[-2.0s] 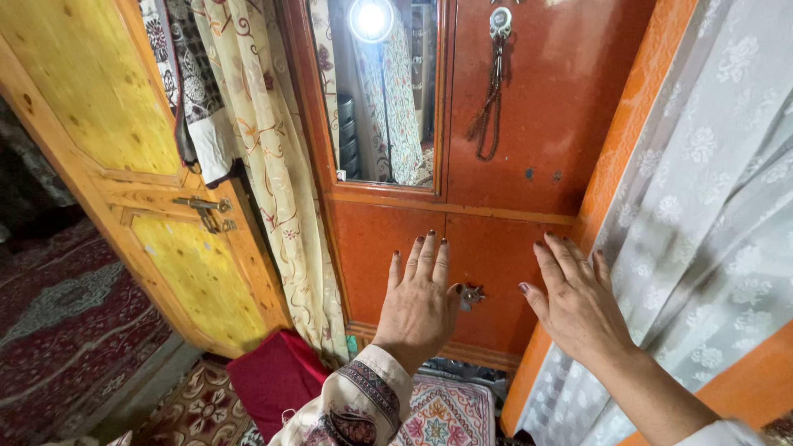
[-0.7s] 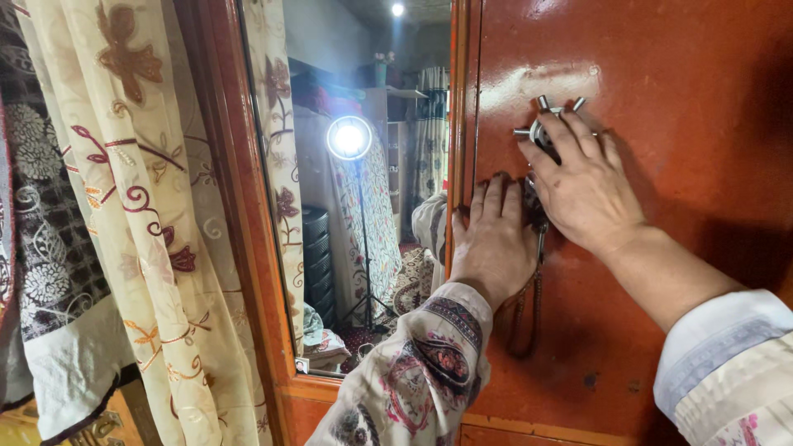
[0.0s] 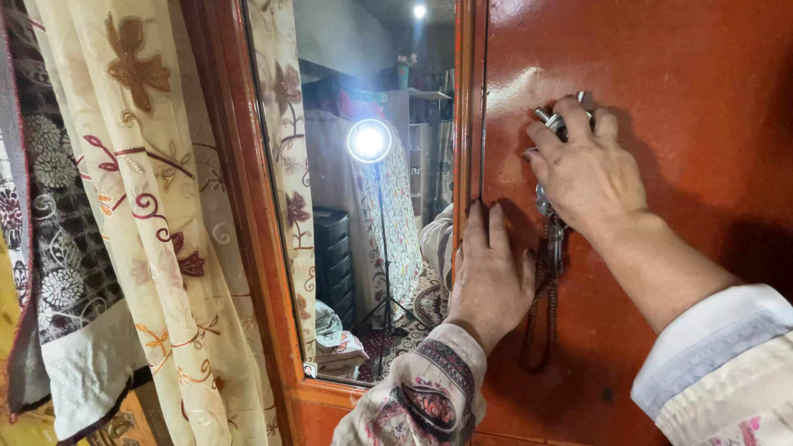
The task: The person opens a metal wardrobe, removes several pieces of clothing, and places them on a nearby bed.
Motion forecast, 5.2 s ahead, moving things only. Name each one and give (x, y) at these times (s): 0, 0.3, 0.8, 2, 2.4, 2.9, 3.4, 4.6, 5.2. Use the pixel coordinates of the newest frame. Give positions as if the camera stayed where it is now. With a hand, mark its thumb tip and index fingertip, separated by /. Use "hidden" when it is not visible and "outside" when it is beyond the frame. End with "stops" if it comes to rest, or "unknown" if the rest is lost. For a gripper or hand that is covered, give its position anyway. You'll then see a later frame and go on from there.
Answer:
orange metal wardrobe door with wheel handle: (626, 186) (660, 229) (708, 258) outside outside outside outside stops
mirrored wardrobe door: (365, 186) (365, 186) (365, 186) (365, 186) (365, 186) (365, 186) (365, 186) (367, 262) (179, 336)
left hand: (526, 253)/(489, 202) (552, 290)/(514, 217) (598, 389)/(551, 267) unknown
right hand: (530, 159)/(534, 126) (604, 201)/(631, 134) outside unknown

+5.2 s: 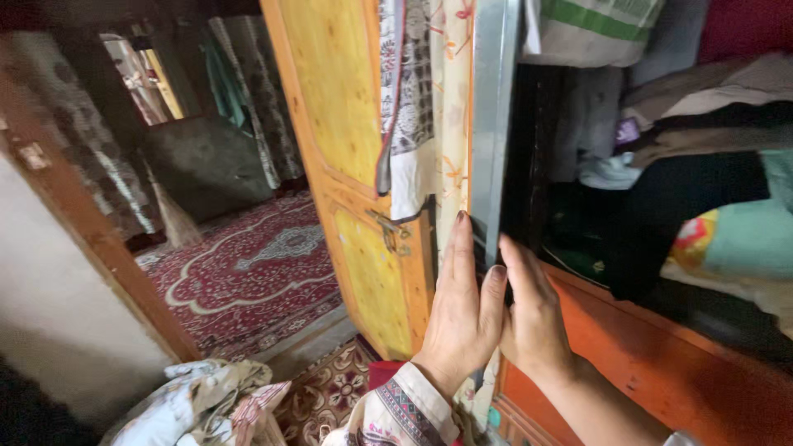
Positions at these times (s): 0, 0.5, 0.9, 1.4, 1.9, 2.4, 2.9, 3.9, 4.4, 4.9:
mirrored wardrobe door: (496, 155) (448, 156) (446, 160) (462, 157) (475, 159) (458, 163) stops
cream and pale yellow embroidered garment: (756, 295) (756, 295) (756, 295) (756, 295) (756, 295) (756, 295) (756, 295) outside outside outside
left hand: (496, 271)/(460, 216) (370, 229)/(355, 190) (362, 222)/(353, 188) (380, 245)/(355, 197) (402, 257)/(381, 207) (444, 274)/(441, 216) (607, 311)/(607, 247) outside outside outside
right hand: (487, 280)/(501, 234) (375, 214)/(371, 181) (374, 207)/(368, 179) (391, 228)/(382, 190) (411, 247)/(404, 203) (444, 256)/(450, 209) (621, 265)/(641, 231) outside outside outside

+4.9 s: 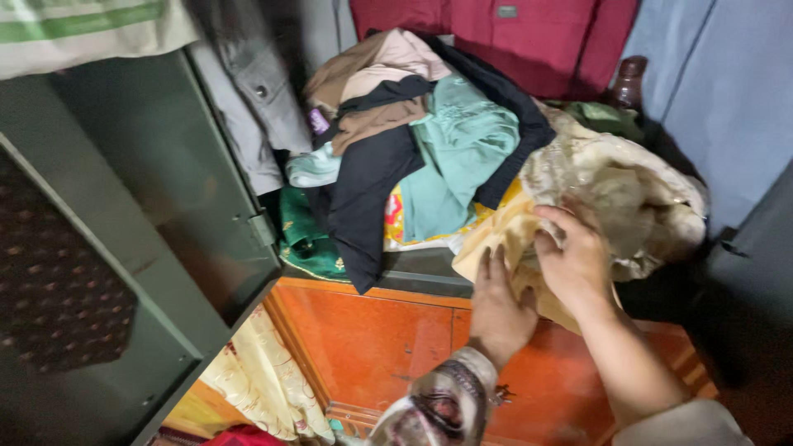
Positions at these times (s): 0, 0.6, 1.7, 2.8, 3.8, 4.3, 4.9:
pale pink garment: (396, 62) (396, 62) (309, 165) (244, 232) (307, 239) (295, 299) (312, 287)
brown garment: (375, 121) (374, 120) (323, 125) (353, 184) (328, 226) stops
black garment: (365, 198) (355, 173) (351, 252) (370, 258) stops
cream and pale yellow embroidered garment: (589, 211) (474, 258) stops
left hand: (528, 291)/(495, 246) (373, 232)/(351, 196) (311, 195)/(266, 158) (275, 272)/(194, 234) (309, 333)/(224, 250) (275, 363)/(207, 303) (273, 382)/(229, 327)
right hand: (542, 234)/(538, 209) (403, 140)/(392, 128) (357, 191)/(337, 158) (359, 217)/(360, 206) (326, 285)/(311, 252) (340, 285)/(336, 275) (333, 239)/(329, 236)

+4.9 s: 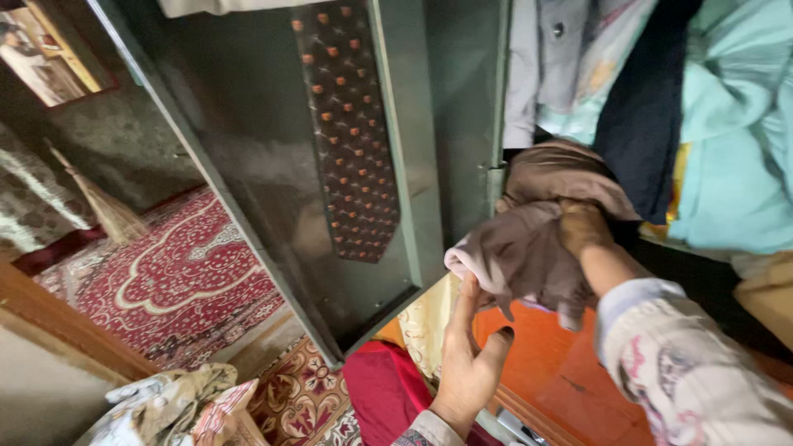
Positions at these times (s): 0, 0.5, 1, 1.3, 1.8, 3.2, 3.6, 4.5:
pale pink garment: (520, 254) (517, 286) (508, 326) (478, 368) outside hidden hidden hidden
left hand: (504, 338)/(473, 269) (509, 358)/(476, 298) (492, 427)/(447, 365) outside/(412, 414) outside unknown
right hand: (556, 212)/(548, 207) (576, 246)/(565, 225) (573, 293)/(561, 267) (539, 330)/(525, 308) outside/(437, 428) unknown

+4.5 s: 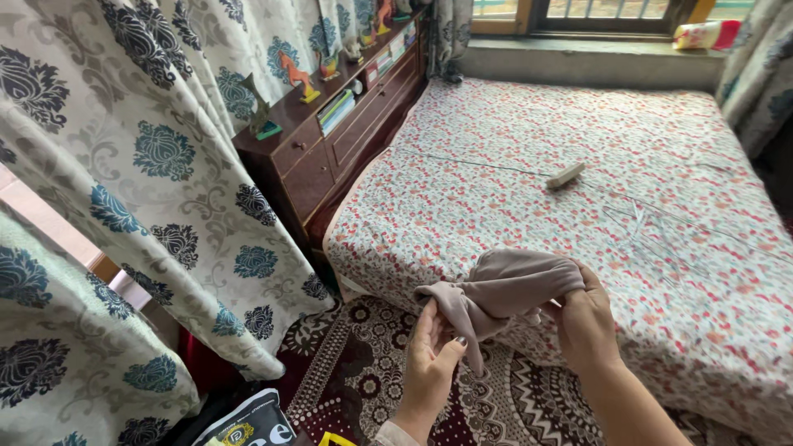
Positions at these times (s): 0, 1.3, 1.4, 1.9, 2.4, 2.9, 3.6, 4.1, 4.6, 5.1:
pale pink garment: (502, 289) (388, 153) (386, 157) (387, 172) (385, 176) (385, 176) (385, 176) hidden hidden hidden
left hand: (460, 340)/(441, 293) (365, 156)/(364, 150) (367, 155)/(366, 150) (375, 173)/(371, 171) (387, 145)/(385, 136) (410, 111)/(416, 93) (472, 145)/(493, 123) (512, 208)/(550, 184) (587, 277)/(649, 264) (679, 417)/outside
right hand: (569, 270)/(553, 259) (413, 139)/(410, 137) (410, 145)/(408, 143) (403, 163)/(406, 164) (413, 142)/(419, 131) (437, 111)/(449, 96) (506, 166)/(530, 153) (549, 240)/(587, 235) (618, 363)/(680, 386) outside

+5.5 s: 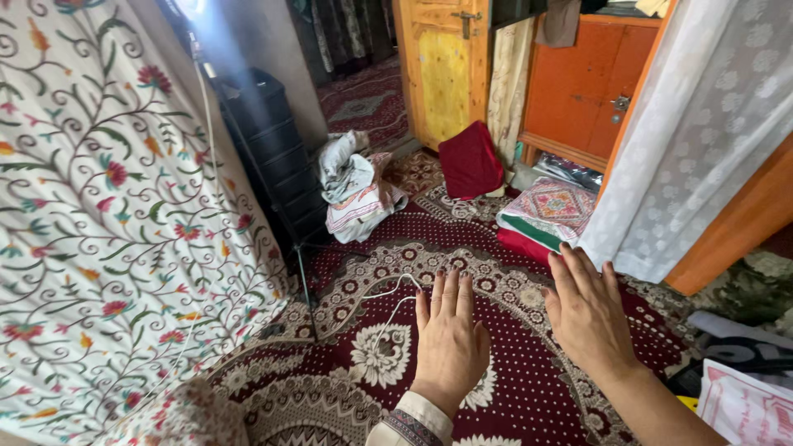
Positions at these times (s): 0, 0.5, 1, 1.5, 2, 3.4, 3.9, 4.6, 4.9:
brown garment: (560, 22) (560, 22) (560, 22) (560, 22) (560, 22) outside outside (533, 18) (503, 32)
left hand: (477, 324)/(458, 276) (523, 225)/(507, 188) (516, 139)/(509, 113) (537, 91)/(533, 67) (554, 61)/(548, 39) (559, 26)/(554, 10) (569, 12)/outside (524, 28)/(518, 19) (498, 36)/(488, 28)
right hand: (544, 291)/(557, 253) (579, 202)/(588, 173) (562, 132)/(571, 108) (572, 86)/(580, 64) (578, 51)/(586, 31) outside outside outside (510, 16)/(507, 19)

